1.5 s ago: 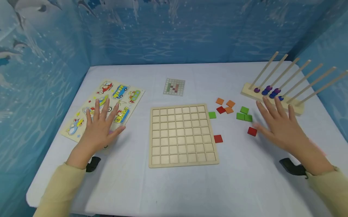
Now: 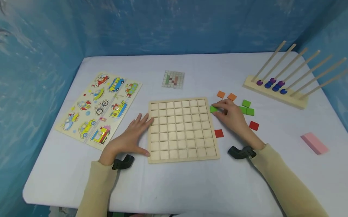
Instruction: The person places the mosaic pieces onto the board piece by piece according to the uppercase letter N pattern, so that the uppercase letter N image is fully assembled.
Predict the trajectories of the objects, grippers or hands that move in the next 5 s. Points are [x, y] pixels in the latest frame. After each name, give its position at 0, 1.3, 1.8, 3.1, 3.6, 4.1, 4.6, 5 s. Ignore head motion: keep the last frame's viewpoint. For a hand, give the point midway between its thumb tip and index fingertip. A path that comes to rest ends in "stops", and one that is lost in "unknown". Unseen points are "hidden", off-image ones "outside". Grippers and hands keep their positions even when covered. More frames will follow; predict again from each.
green square tile: [213, 109] [167, 134] [164, 144] stops
right hand: [219, 110] [170, 136] [168, 145] [231, 106] [259, 110] [257, 113] [260, 110] [259, 109]

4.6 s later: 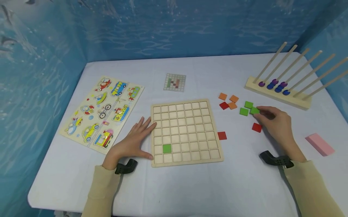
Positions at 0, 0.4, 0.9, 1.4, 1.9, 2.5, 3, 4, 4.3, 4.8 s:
green square tile: [254, 111] [255, 110] [232, 104] [170, 134] [166, 138] stops
right hand: [262, 112] [262, 110] [238, 105] [177, 133] [171, 138] [171, 141] [203, 114] [250, 112] stops

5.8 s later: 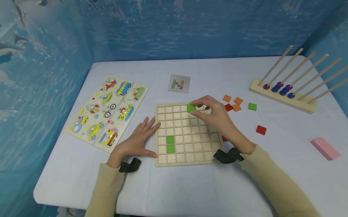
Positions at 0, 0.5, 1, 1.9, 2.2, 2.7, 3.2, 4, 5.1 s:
green square tile: [191, 108] [172, 126] [170, 131] stops
green square tile: [252, 107] [252, 107] [252, 107] [252, 107] [252, 107] [252, 106] [252, 106] [234, 94] [170, 122]
right hand: [196, 109] [176, 127] [174, 131] [208, 106] [256, 99] [258, 106] [258, 107] [239, 95] [174, 122]

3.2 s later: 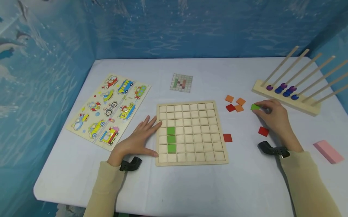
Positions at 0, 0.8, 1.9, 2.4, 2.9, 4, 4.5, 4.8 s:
green square tile: [255, 107] [237, 95] [172, 122] stops
red square tile: [228, 138] [228, 138] [228, 138] [228, 138] [228, 138] [228, 138] [233, 148] [233, 146]
right hand: [261, 108] [242, 96] [175, 121] [175, 122] [184, 116] [234, 139] [236, 139] [231, 144]

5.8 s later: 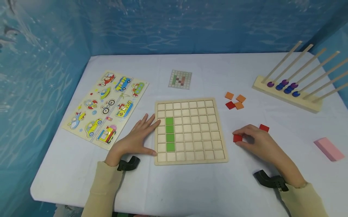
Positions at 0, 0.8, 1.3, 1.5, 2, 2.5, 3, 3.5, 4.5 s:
red square tile: [238, 138] [193, 123] [178, 127] stops
red square tile: [231, 105] [231, 105] [231, 105] [231, 105] [231, 105] [231, 105] [228, 105] [229, 102] [195, 137]
right hand: [241, 140] [197, 124] [181, 128] [181, 129] [202, 116] [239, 103] [235, 104] [235, 102] [202, 138]

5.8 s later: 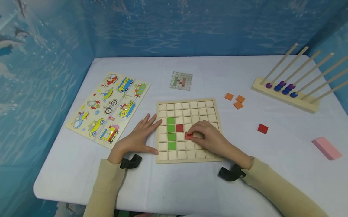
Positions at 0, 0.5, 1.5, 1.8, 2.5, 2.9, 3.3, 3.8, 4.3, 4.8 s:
red square tile: [263, 128] [263, 128] [263, 129] [263, 129] [239, 123] [211, 133] [202, 140] [199, 143] stops
right hand: [195, 138] [209, 127] [267, 131] [268, 131] [242, 126] [214, 135] [204, 142] [202, 145] [203, 145] [231, 114]

